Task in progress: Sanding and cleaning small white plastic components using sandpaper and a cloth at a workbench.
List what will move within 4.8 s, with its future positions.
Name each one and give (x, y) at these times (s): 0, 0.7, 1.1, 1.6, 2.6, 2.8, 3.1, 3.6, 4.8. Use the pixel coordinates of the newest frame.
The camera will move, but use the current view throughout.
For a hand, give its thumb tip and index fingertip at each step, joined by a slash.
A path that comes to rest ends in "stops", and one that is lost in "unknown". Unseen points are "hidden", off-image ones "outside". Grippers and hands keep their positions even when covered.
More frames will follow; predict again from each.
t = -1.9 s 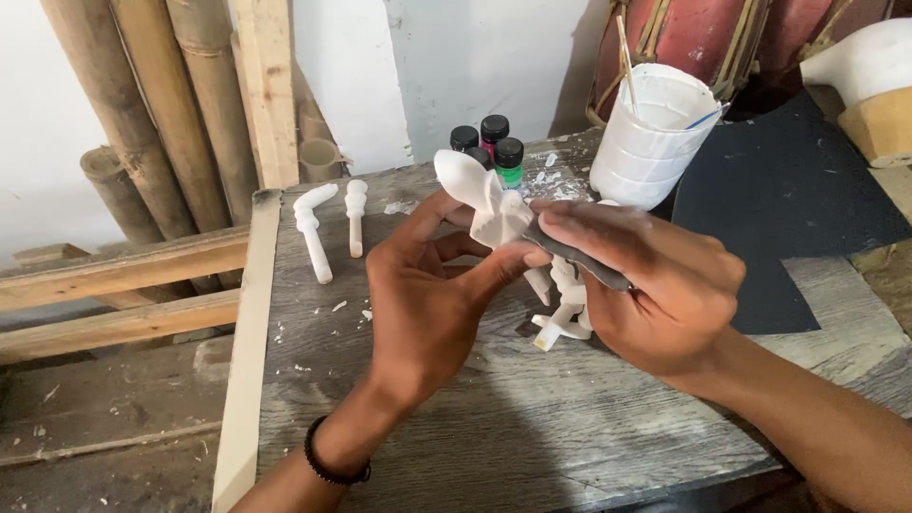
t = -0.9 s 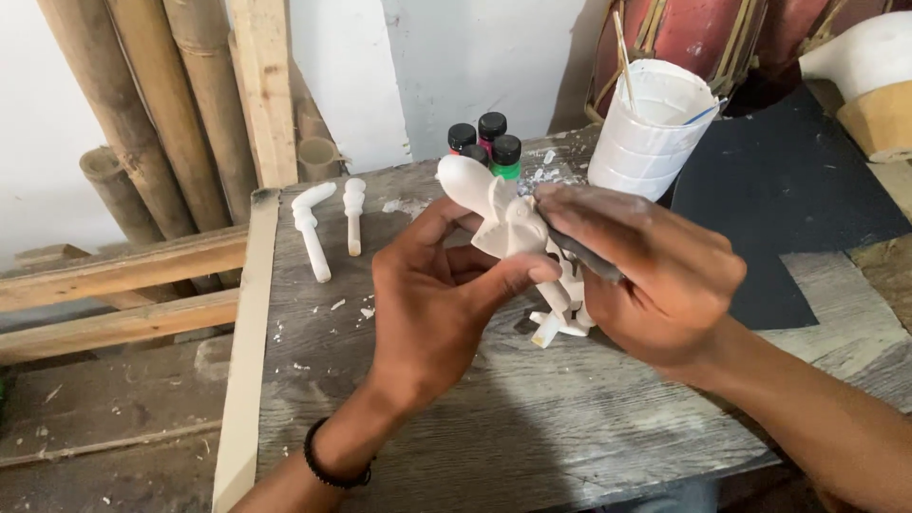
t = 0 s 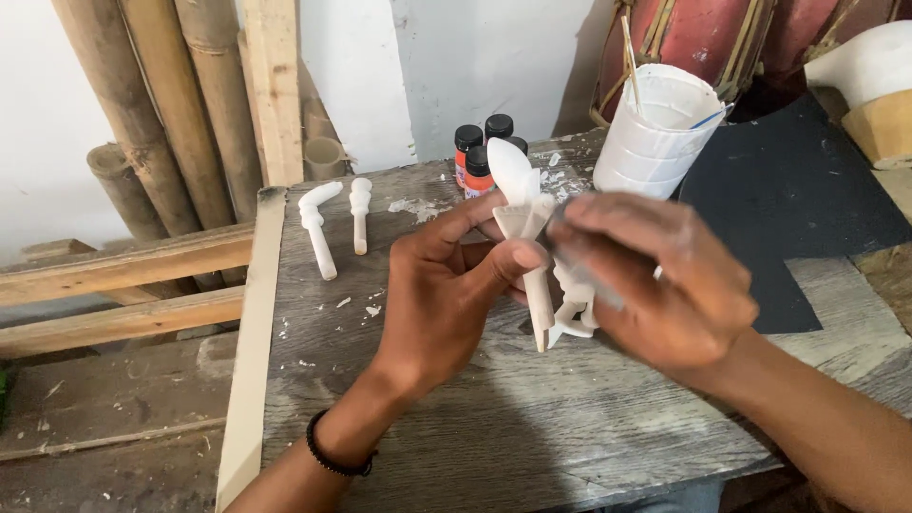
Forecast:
white carved piece with oval tip and flared collar: (523, 221) (523, 219) (523, 217) (519, 213) (491, 189) (483, 187) (513, 198) (501, 191) (501, 196)
small folded gray sandpaper: (587, 264) (585, 260) (585, 259) (596, 253) (581, 259) (581, 272) (593, 239) (557, 253) (551, 235)
left hand: (535, 252)/(534, 204) (530, 248)/(535, 198) (529, 244)/(541, 208) (526, 242)/(544, 211) (500, 213)/(518, 190) (490, 208)/(506, 163) (525, 229)/(538, 206) (506, 219)/(511, 180) (506, 217)/(515, 196)
right hand: (551, 247)/(564, 235) (576, 220)/(563, 216) (562, 234)/(575, 219) (560, 234)/(569, 224) (581, 240)/(532, 200) (562, 254)/(522, 219) (570, 214)/(571, 199) (589, 226)/(537, 208) (570, 205)/(531, 193)

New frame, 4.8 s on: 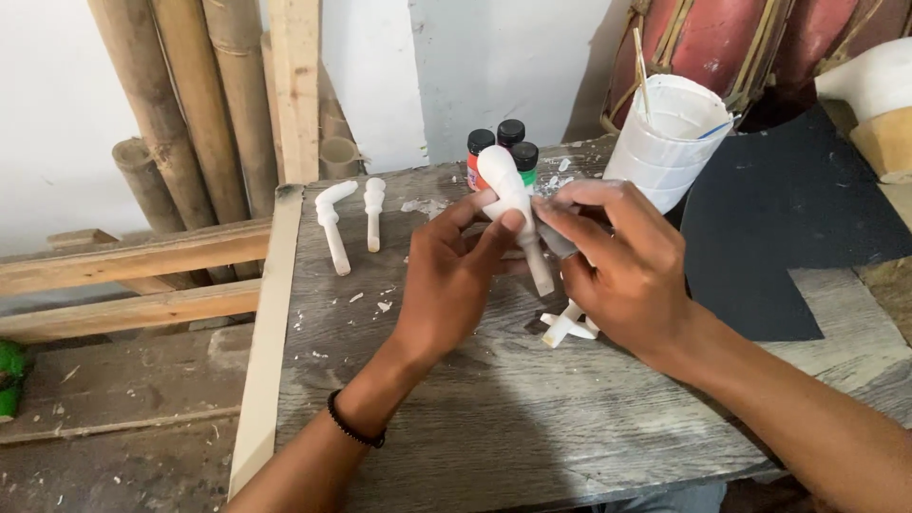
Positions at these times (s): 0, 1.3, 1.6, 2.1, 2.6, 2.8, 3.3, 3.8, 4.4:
white carved piece with oval tip and flared collar: (512, 200) (427, 194) (422, 192) (409, 212) stops
small folded gray sandpaper: (557, 238) (601, 204) (609, 197) (636, 183) (622, 214) (612, 240) (615, 271) (638, 214) (629, 205)
white carved L-shaped leg piece: (573, 275) (573, 275) (573, 275) (573, 275) (573, 275) (573, 275) (573, 278) (538, 218) (530, 219)
left hand: (515, 220)/(524, 200) (432, 204)/(419, 192) (425, 209)/(411, 207) (463, 211)/(468, 217) (490, 234)/(496, 235) (494, 238)/(500, 236) (496, 242)/(492, 241) (536, 254)/(529, 203) (527, 242)/(526, 200)
right hand: (576, 210)/(540, 197) (591, 193)/(573, 176) (603, 184)/(584, 170) (624, 169)/(602, 163) (575, 207)/(653, 238) (562, 264)/(587, 265) (588, 299)/(588, 290) (570, 220)/(564, 206) (563, 205)/(562, 207)

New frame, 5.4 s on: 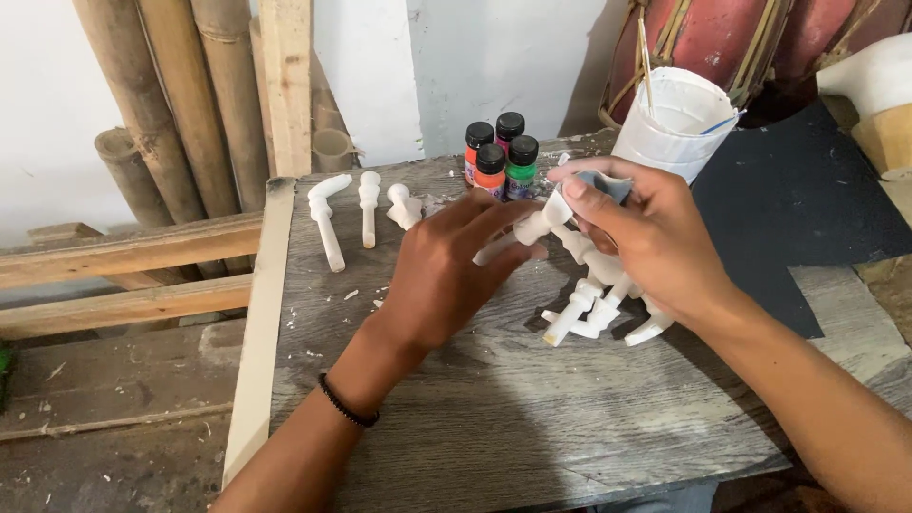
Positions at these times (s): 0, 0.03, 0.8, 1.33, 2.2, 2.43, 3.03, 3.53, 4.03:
small folded gray sandpaper: (604, 187) (605, 187) (603, 214) (601, 216) (588, 243) (600, 218) (602, 226) (613, 218) (598, 243)
white carved L-shaped leg piece: (536, 225) (536, 226) (553, 229) (550, 231) (553, 215) (545, 235) (547, 240) (552, 240) (559, 222)
left hand: (540, 249)/(534, 207) (543, 252)/(535, 209) (531, 247)/(539, 219) (534, 248)/(535, 228) (519, 239)/(533, 229) (530, 243)/(534, 228) (529, 248)/(537, 229) (543, 257)/(543, 223) (530, 248)/(536, 228)
right hand: (569, 184)/(547, 182) (569, 185)/(548, 185) (570, 211)/(562, 193) (571, 208)/(560, 196) (538, 238)/(550, 197) (565, 209)/(555, 204) (561, 218)/(561, 217) (575, 204)/(562, 206) (540, 245)/(561, 216)

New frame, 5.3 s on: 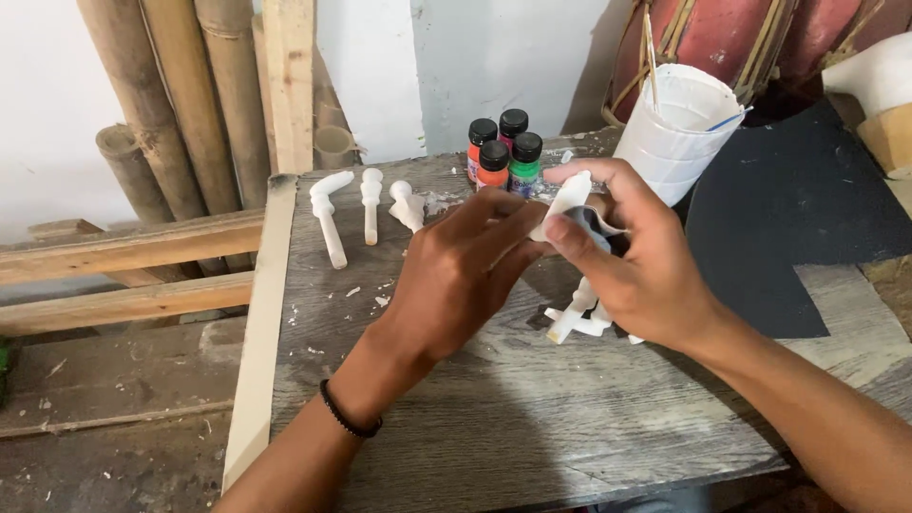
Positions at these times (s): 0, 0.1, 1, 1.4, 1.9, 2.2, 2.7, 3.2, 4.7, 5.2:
small folded gray sandpaper: (596, 231) (603, 219) (627, 208) (629, 211) (621, 219) (606, 233) (626, 223) (626, 226) (627, 205) (588, 216)
white carved L-shaped leg piece: (556, 211) (552, 219) (560, 226) (559, 228) (560, 226) (562, 216) (560, 243) (565, 247) (552, 214) (548, 243)
left hand: (541, 243)/(551, 205) (545, 246)/(550, 207) (552, 251)/(554, 211) (553, 255)/(558, 212) (547, 250)/(552, 214) (542, 247)/(551, 214) (540, 250)/(556, 228) (555, 264)/(557, 237) (554, 246)/(545, 205) (553, 253)/(552, 228)
right hand: (553, 226)/(551, 181) (557, 221)/(550, 185) (595, 185)/(567, 204) (586, 191)/(560, 197) (576, 204)/(561, 202) (559, 228)/(560, 194) (583, 205)/(571, 218) (580, 217)/(565, 207) (617, 168)/(590, 162) (558, 227)/(548, 180)

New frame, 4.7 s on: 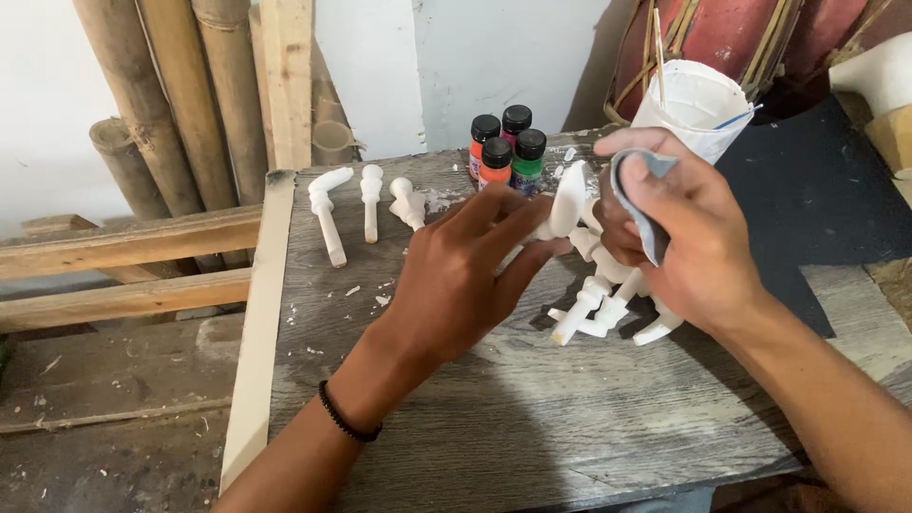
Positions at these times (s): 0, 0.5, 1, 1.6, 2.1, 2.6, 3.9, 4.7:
small folded gray sandpaper: (638, 204) (598, 215) (612, 223) (636, 206) (637, 209) (634, 217) (615, 227) (642, 216)
white carved L-shaped leg piece: (561, 212) (556, 242) (565, 242) (578, 241) stops
left hand: (562, 245)/(554, 203) (561, 252)/(561, 227) (561, 259)/(552, 238) (578, 268)/(560, 246) (558, 258)/(560, 238) (570, 262)/(562, 233) (568, 270)/(569, 234) (569, 274)/(575, 243)
right hand: (630, 165)/(600, 158) (568, 226)/(556, 177) (568, 221)/(562, 223) (593, 197)/(575, 219) (588, 200)/(567, 212) (582, 209)/(567, 209) (572, 237)/(559, 213) (593, 204)/(571, 214)

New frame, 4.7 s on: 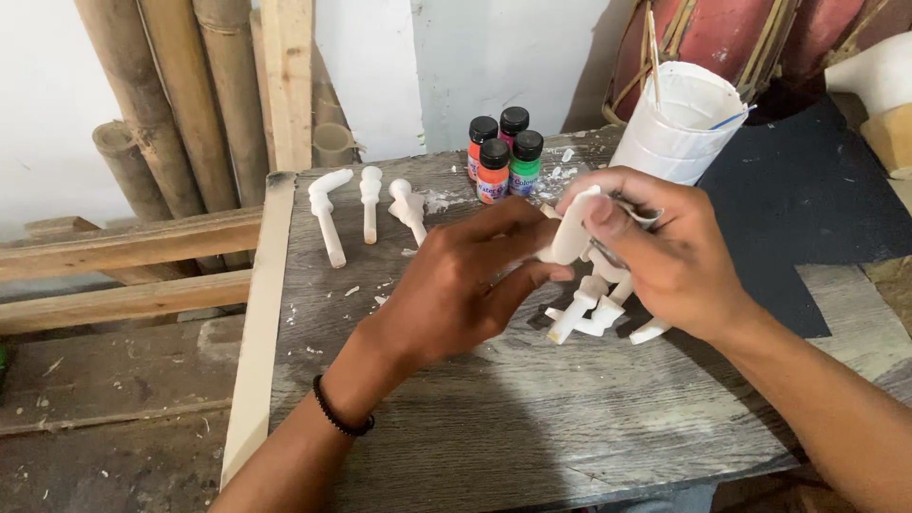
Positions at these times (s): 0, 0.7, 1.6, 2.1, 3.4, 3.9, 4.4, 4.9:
small folded gray sandpaper: (636, 215) (598, 235) (609, 247) (627, 225) (601, 231) (618, 215) (626, 221) (633, 222)
white carved L-shaped leg piece: (567, 235) (566, 216) (566, 226) (573, 260) (566, 219) (566, 247) (569, 245) (574, 249)
left hand: (563, 272)/(569, 241) (550, 257)/(550, 240) (551, 265)/(561, 234) (581, 285)/(552, 279) (565, 271)/(569, 244) (570, 279)/(561, 253) (574, 275)/(563, 249) (576, 271)/(561, 250)
right hand: (588, 203)/(566, 213) (551, 242)/(533, 193) (556, 251)/(540, 191) (600, 218)/(582, 230) (558, 233)/(533, 196) (576, 202)/(567, 230) (585, 209)/(567, 229) (588, 207)/(582, 228)

